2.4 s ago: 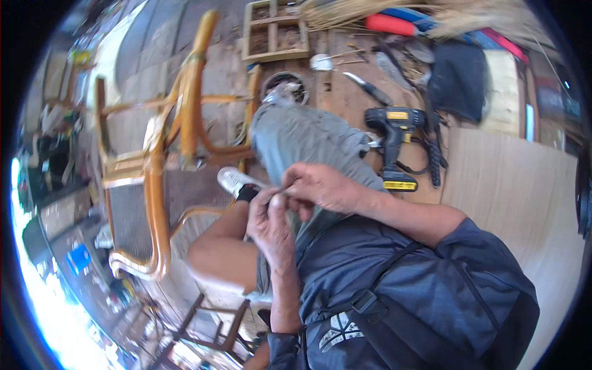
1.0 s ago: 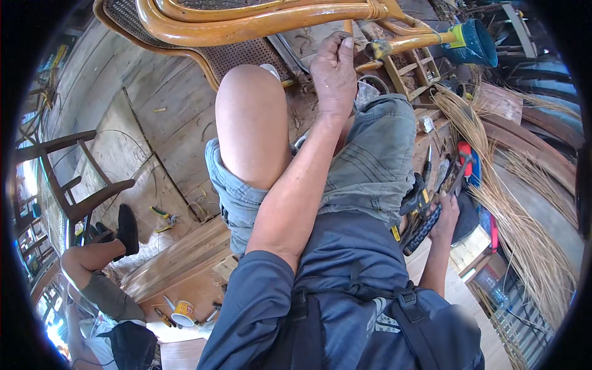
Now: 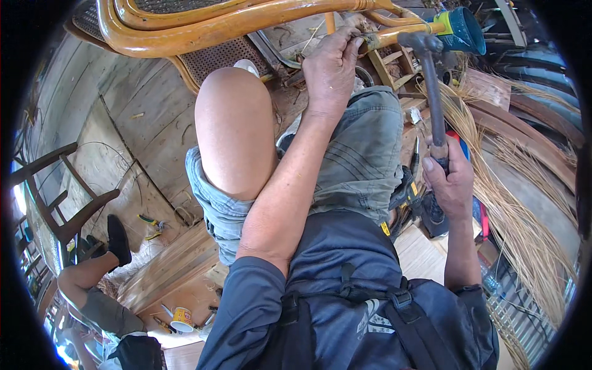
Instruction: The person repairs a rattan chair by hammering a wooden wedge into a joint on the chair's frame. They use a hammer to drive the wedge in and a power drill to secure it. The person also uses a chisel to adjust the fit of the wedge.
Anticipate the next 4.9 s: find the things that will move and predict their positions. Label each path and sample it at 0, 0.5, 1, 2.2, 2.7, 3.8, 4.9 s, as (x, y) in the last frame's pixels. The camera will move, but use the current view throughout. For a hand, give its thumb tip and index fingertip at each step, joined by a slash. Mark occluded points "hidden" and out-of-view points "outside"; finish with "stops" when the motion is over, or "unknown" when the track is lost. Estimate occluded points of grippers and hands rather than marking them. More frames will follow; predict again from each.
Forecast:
claw hammer with dark grip: (438, 129) (421, 111) (441, 119) (441, 115) (427, 106) (466, 131) (478, 138)
right hand: (422, 161)/(429, 140) (416, 139)/(423, 122) (426, 142)/(434, 133) (428, 143)/(431, 132) (417, 129)/(423, 130) (428, 146)/(429, 139) (436, 142)/(434, 133)

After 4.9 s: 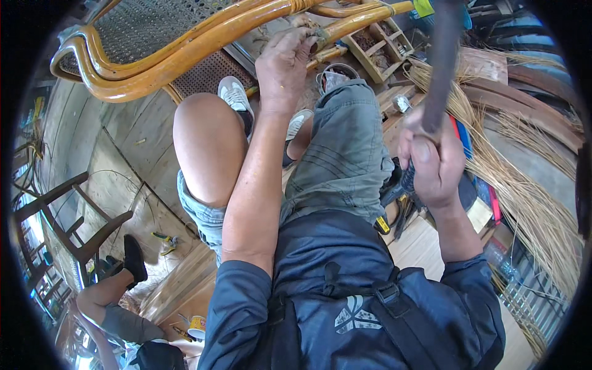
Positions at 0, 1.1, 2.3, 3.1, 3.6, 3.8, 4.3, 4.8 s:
claw hammer with dark grip: (434, 111) (402, 104) (370, 103) (480, 152) (405, 105) (365, 113) (395, 91) (372, 108)
orange rattan chair: (222, 42) (218, 39) (238, 30) (240, 29) (226, 34) (228, 33) (230, 34) (226, 40)
left hand: (312, 41)/(307, 33) outside outside outside outside/(207, 1) outside outside outside
right hand: (397, 126)/(397, 118) (392, 131)/(393, 129) (379, 121)/(387, 116) (397, 147)/(397, 135) (387, 138)/(388, 127) (373, 118)/(385, 114) (390, 116)/(395, 116) (372, 138)/(383, 124)

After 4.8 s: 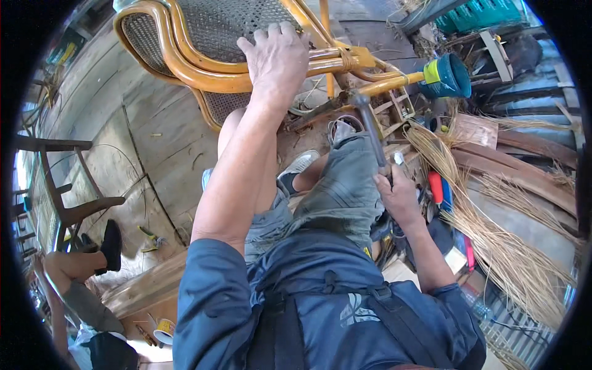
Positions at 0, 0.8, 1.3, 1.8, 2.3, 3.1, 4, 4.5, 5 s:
claw hammer with dark grip: (379, 155) (392, 141) (385, 145) (381, 153) (412, 137) (385, 144) (384, 145) (388, 149) (401, 159)
right hand: (376, 178)/(385, 169) (387, 161)/(393, 163) (382, 163)/(386, 163) (376, 172)/(384, 169) (401, 157)/(399, 158) (381, 166)/(388, 163) (379, 167)/(386, 162) (381, 167)/(387, 166) (395, 169)/(392, 174)

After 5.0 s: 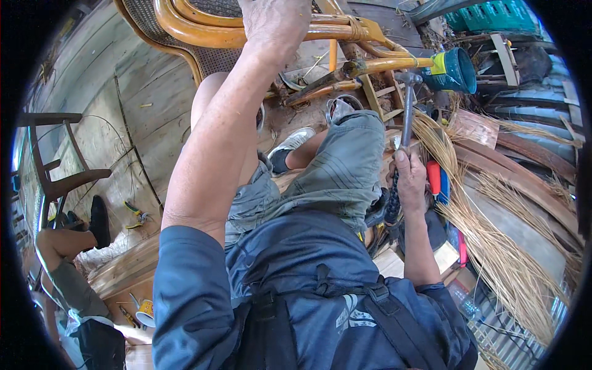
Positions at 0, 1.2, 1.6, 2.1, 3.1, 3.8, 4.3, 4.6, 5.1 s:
claw hammer with dark grip: (405, 141) (406, 129) (396, 126) (403, 118) (419, 128) (421, 182) (401, 223) (399, 224) (396, 226)
left hand: outside (244, 31)/(254, 30) (244, 25)/(232, 20) (243, 25)/(233, 22) (248, 25)/(237, 19) (242, 21)/(233, 18) (281, 40)/(274, 33) (333, 95)/(318, 73) (315, 86)/(308, 77)
right hand: (399, 151)/(394, 156) (396, 143)/(397, 148) (390, 139)/(393, 146) (392, 133)/(396, 135) (388, 137)/(395, 138) (414, 195)/(411, 200) (396, 231)/(398, 236) (394, 232)/(398, 237) (389, 234)/(391, 239)

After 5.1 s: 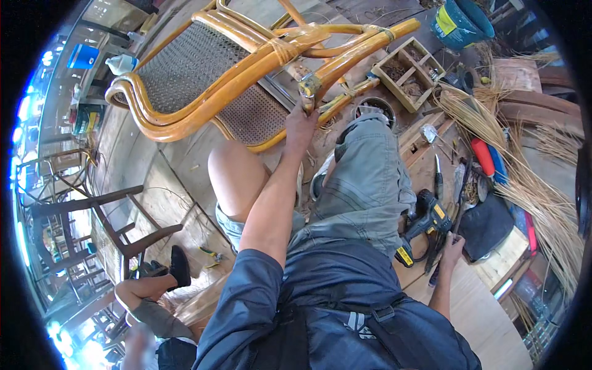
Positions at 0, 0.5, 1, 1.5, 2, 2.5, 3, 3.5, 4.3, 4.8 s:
orange rattan chair: (259, 79) (225, 61) (222, 49) (207, 42) (198, 41) (192, 32) (187, 32) (184, 36) (206, 29) (235, 59)
left hand: (319, 110)/(310, 104) (275, 70)/(263, 73) (235, 29)/(228, 36) (220, 26)/(184, 21) (229, 10)/(209, 12) (225, 9)/(235, 15) (228, 8)/(237, 19) (230, 7)/(237, 16) (235, 23)/(235, 33) (292, 84)/(285, 84)
right hand: (451, 233)/(455, 237) (455, 233)/(458, 238) (455, 233)/(458, 238) (462, 225)/(473, 226) outside outside outside outside outside (273, 11)/outside

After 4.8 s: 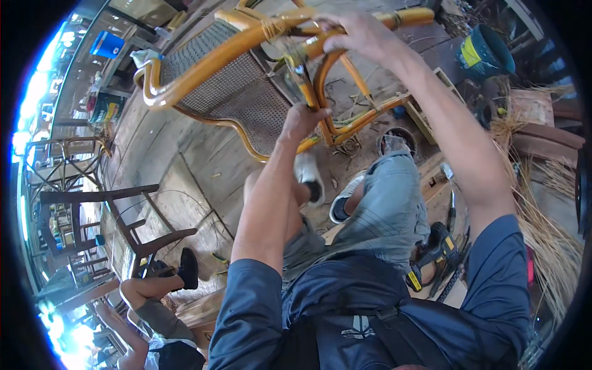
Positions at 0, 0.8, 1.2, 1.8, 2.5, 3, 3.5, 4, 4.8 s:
claw hammer with dark grip: (460, 270) (460, 270) (460, 270) (460, 270) (460, 270) (460, 270) (465, 263) (417, 187) (404, 165)
orange rattan chair: (276, 83) (294, 111) (299, 139) (305, 146) (299, 128) (309, 104) (301, 97) (299, 93) (298, 100)
left hand: (326, 112)/(319, 110) (364, 146)/(344, 127) (386, 167)/(352, 132) (387, 159)/(364, 130) (373, 148)/(348, 125) (331, 135)/(328, 127) (333, 125)/(320, 120) (340, 122)/(332, 114) (344, 127)/(334, 115)
right hand: (324, 43)/(313, 14) (378, 65)/(381, 57) (367, 85)/(383, 69) (367, 90)/(388, 73) (380, 87)/(381, 75) (470, 232)/(475, 227) (463, 267)/(463, 267) (411, 206)/(416, 185) (399, 182)/(405, 175)

